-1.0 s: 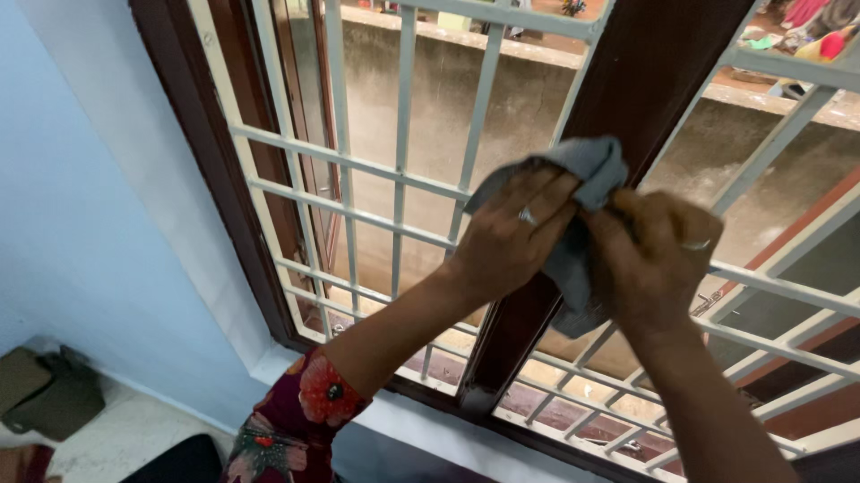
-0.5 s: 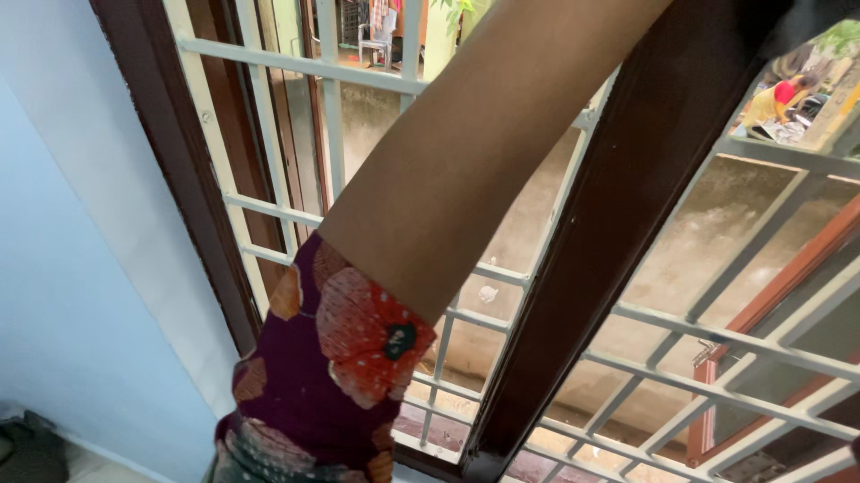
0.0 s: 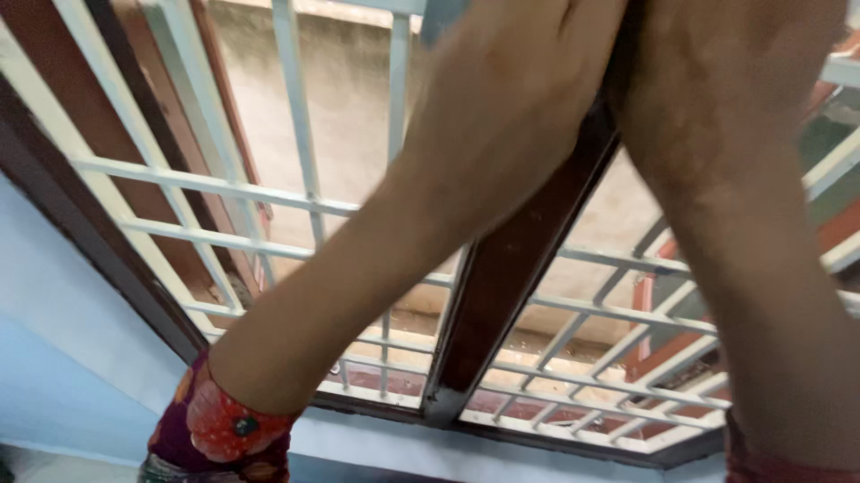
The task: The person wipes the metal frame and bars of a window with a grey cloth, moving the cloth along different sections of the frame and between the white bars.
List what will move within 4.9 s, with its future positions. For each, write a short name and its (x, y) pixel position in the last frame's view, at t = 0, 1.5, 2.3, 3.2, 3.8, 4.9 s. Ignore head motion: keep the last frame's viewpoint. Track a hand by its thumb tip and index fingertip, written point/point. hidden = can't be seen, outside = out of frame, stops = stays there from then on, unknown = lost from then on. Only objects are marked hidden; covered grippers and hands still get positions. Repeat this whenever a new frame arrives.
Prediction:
grey cloth: (442, 19) (330, 408) (350, 404) (370, 386) (379, 387) (340, 370)
left hand: (586, 38)/(600, 0) (309, 405)/(310, 404) (363, 428)/(367, 418) (386, 406)/(381, 399) (382, 413)/(383, 408) (327, 381)/(324, 374)
right hand: (603, 14)/outside (363, 435)/(350, 418) (382, 436)/(384, 417) (384, 420)/(391, 392) (395, 432)/(398, 406) (373, 406)/(380, 376)

